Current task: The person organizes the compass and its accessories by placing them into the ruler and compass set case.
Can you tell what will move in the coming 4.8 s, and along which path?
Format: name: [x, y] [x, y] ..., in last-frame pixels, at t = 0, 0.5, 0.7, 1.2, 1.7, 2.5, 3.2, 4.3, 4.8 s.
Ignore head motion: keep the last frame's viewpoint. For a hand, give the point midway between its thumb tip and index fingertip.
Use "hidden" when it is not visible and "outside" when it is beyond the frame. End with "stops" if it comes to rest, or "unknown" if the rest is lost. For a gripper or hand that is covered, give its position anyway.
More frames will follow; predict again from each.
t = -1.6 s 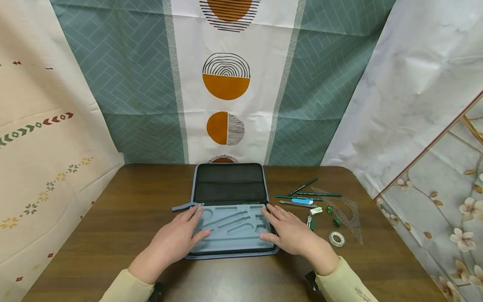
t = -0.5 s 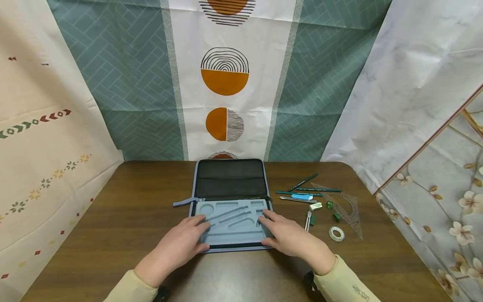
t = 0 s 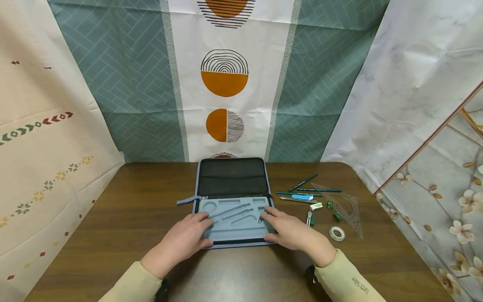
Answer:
right hand: [261, 227] [261, 227] [261, 227] [261, 227] [261, 226] [263, 224] [305, 218] [332, 237] [333, 237]

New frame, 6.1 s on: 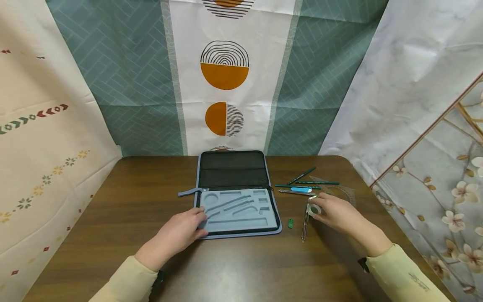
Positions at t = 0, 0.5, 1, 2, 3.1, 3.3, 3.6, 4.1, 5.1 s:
small roll of tape: [314, 210] [284, 202] [256, 199] [217, 196] [210, 198] stops
right hand: [308, 211] [279, 205] [251, 201] [212, 198] [205, 201] [205, 202] [205, 202] [206, 202] [216, 194]

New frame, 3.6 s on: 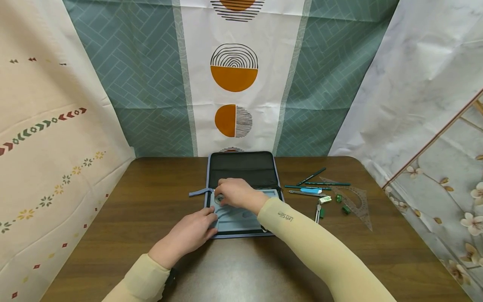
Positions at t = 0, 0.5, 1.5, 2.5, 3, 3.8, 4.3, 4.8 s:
right hand: [216, 202] [216, 202] [226, 195] [290, 186] [304, 191] [315, 196] stops

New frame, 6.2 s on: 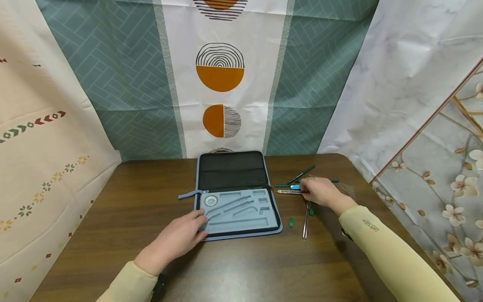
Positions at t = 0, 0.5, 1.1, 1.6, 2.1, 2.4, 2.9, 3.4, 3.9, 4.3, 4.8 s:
silver metal compass: [295, 192] [295, 192] [289, 189] [272, 190] [254, 195] [241, 203] [229, 210] stops
right hand: [301, 194] [299, 195] [295, 191] [281, 191] [260, 195] [248, 201] [237, 207] [234, 209] stops

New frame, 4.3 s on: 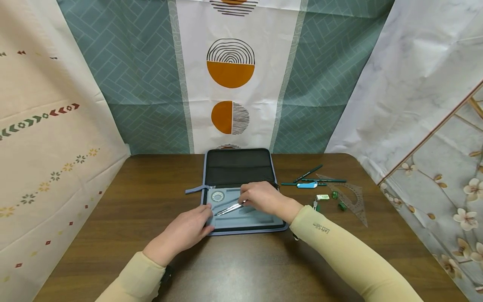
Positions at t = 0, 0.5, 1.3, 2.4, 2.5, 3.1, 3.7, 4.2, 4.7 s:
silver metal compass: [315, 205] [315, 205] [315, 205] [315, 205] [315, 205] [315, 205] [315, 205] [328, 222] [326, 221]
right hand: [239, 206] [240, 206] [241, 205] [294, 182] [297, 182] [311, 194] [310, 214] stops

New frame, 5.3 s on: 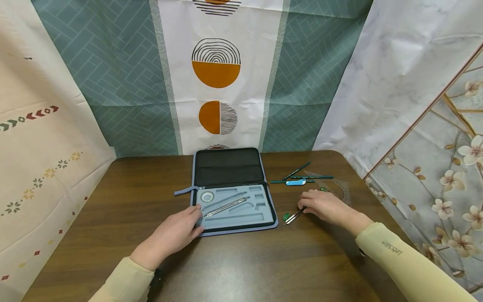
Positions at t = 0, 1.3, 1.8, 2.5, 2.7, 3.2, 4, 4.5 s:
silver metal compass: [298, 214] [274, 200] [257, 197] [232, 197] [227, 197] [217, 200] stops
right hand: [300, 212] [280, 200] [264, 196] [241, 194] [236, 195] [226, 197] stops

